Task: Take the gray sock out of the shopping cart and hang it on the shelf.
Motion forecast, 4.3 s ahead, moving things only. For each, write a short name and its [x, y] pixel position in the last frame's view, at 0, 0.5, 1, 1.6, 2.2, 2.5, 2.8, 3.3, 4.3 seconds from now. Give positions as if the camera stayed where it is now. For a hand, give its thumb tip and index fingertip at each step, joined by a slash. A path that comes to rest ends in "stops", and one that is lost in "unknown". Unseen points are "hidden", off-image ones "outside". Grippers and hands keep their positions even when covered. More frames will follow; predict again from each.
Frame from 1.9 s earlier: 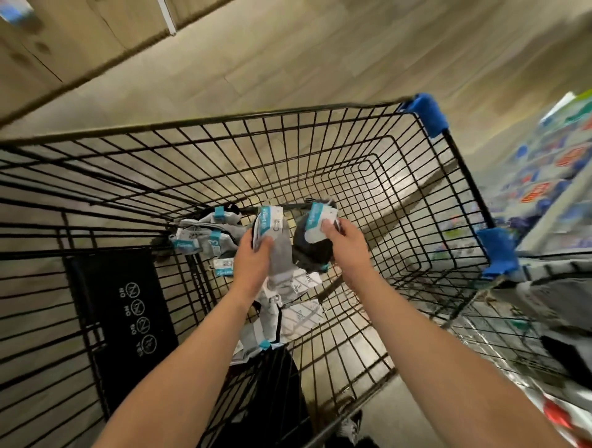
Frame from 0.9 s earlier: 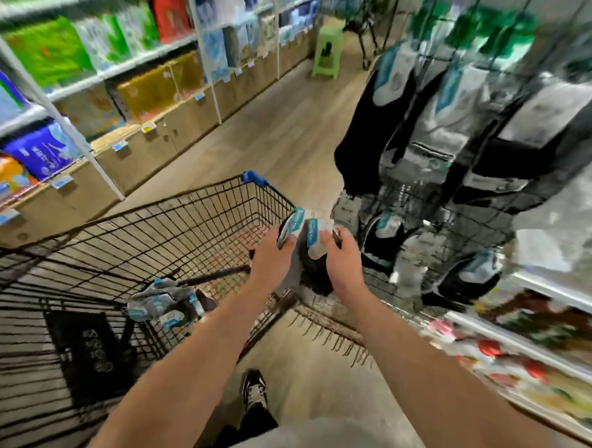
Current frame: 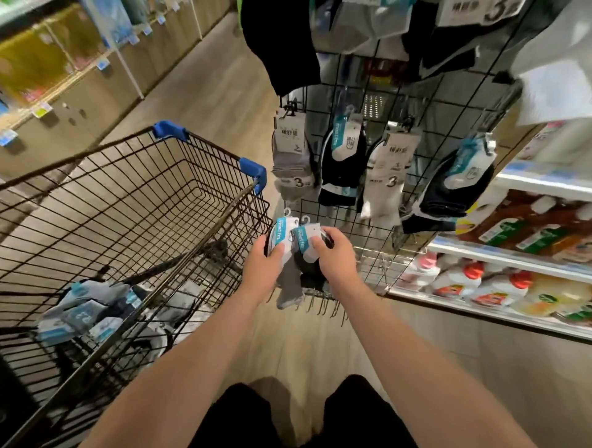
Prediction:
gray sock pack with teal label: [288, 261] [290, 248] [291, 245] [289, 246] [297, 247] [295, 240] [292, 239] [291, 236] hidden
dark gray sock pack with teal label: [311, 259] [307, 238] [304, 230] [301, 224] hidden hidden hidden hidden hidden
dark gray banded sock pack with teal label: [115, 323] hidden hidden [294, 228] [283, 234] [290, 232] [251, 325] hidden hidden
left hand: [281, 242]/[280, 239] [281, 239]/[281, 232] [283, 231]/[285, 226] [281, 234]/[283, 229] [289, 234]/[290, 228] [284, 227]/[281, 217] [283, 229]/[281, 219] [281, 229]/[281, 222] [151, 248]/[162, 247]
right hand: [316, 235]/[315, 229] [311, 224]/[312, 222] [302, 213]/[308, 206] [299, 216]/[303, 207] [301, 232]/[306, 224] [301, 223]/[304, 210] [296, 222]/[301, 208] [297, 226]/[301, 219] [189, 223]/[185, 224]

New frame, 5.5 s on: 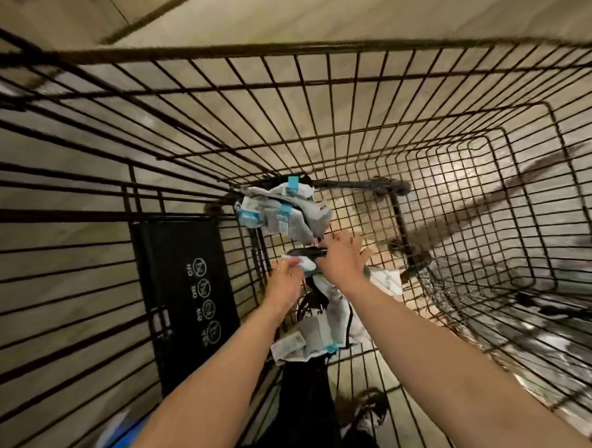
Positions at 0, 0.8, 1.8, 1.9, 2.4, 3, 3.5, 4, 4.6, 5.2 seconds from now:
dark gray banded sock pack with teal label: hidden [274, 258] [297, 264] [297, 264] [341, 241] outside outside [586, 375] outside outside
gray banded sock pack with teal label: [278, 219] [278, 219] [313, 240] [314, 241] [425, 259] outside outside outside outside outside
left hand: [301, 271]/[306, 266] [249, 241]/[248, 243] [282, 251]/[280, 252] [283, 253]/[281, 253] [346, 230]/[337, 222] outside outside outside outside outside
right hand: [319, 258]/[323, 244] [293, 235]/[293, 226] [312, 246]/[324, 230] [315, 246]/[322, 231] [414, 278]/[431, 226] outside outside outside outside outside

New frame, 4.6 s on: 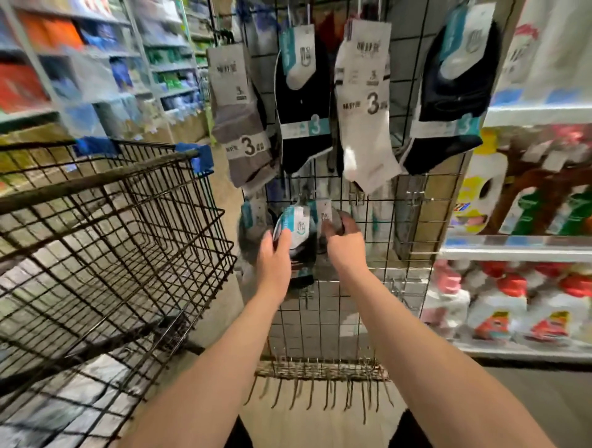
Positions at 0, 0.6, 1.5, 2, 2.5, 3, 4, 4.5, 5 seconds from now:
dark gray banded sock pack with teal label: [298, 246] [299, 248] [312, 253] [320, 247] [306, 242] [307, 241] [307, 241] hidden hidden
gray banded sock pack with teal label: [325, 231] [314, 216] [300, 211] [300, 211] hidden hidden hidden hidden hidden
left hand: [283, 230]/[269, 226] [285, 230]/[284, 227] [301, 231]/[304, 238] [282, 232]/[280, 225] [280, 234]/[283, 227] [273, 240]/[277, 234] outside outside outside
right hand: [327, 223]/[330, 211] [318, 219]/[314, 211] [320, 236]/[320, 223] [330, 228]/[335, 216] [315, 225]/[317, 215] [326, 237]/[329, 227] outside outside outside

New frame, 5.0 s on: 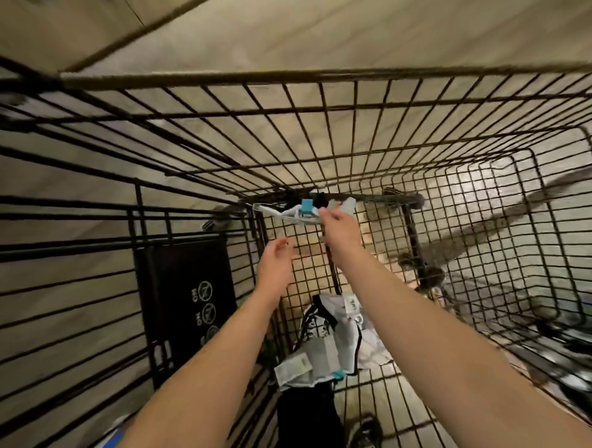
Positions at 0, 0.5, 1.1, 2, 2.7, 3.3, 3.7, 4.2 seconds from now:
light gray sock pack with teal label: [307, 212] [323, 230] [333, 238] [302, 274] [332, 286] [318, 298] [302, 310] [298, 306]
gray sock pack with white label: [345, 325] [345, 325] [345, 325] [345, 325] [374, 304] [367, 282] [360, 294] [360, 294]
left hand: [289, 243]/[290, 240] [301, 260]/[298, 254] [300, 250]/[305, 244] [310, 272]/[299, 268] [338, 288]/[333, 280] [320, 295]/[316, 282] [300, 307]/[294, 300] [294, 303]/[290, 298]
right hand: [317, 208]/[318, 213] [328, 251]/[330, 243] [341, 240]/[337, 235] [371, 293]/[366, 280] [379, 294]/[405, 307] [371, 294]/[375, 280] [326, 351]/[349, 320] [323, 341]/[331, 325]

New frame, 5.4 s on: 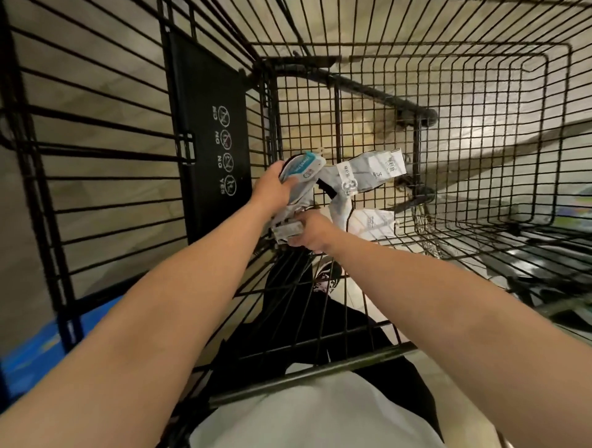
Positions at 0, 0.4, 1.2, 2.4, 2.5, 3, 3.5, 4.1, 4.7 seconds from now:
light gray sock pack with teal label: [298, 185] [300, 184] [301, 166] outside outside [532, 349] [549, 314] [550, 317] [548, 335]
black and gray sock pack with teal label: [290, 229] [287, 227] [341, 189] outside outside [567, 418] [589, 373] [581, 370] hidden
left hand: [297, 176]/[293, 165] [295, 178]/[295, 167] [296, 160]/[296, 155] outside outside [585, 397]/[579, 372] [583, 349]/outside [577, 346]/[588, 337] [578, 364]/[579, 357]
right hand: [288, 243]/[293, 225] [291, 233]/[285, 229] [353, 174]/[348, 168] outside outside outside outside outside [588, 380]/outside

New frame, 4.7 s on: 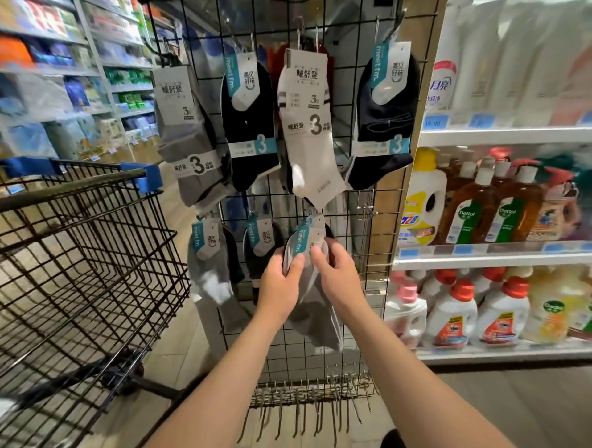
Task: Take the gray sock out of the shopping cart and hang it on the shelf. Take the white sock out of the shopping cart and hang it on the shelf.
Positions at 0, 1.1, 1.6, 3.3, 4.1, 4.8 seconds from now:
left hand: [299, 253]/[300, 253] [276, 238]/[249, 217] [200, 249]/[209, 247] outside outside outside
right hand: [314, 247]/[312, 242] [317, 244]/[325, 231] [236, 243]/[229, 247] outside outside outside

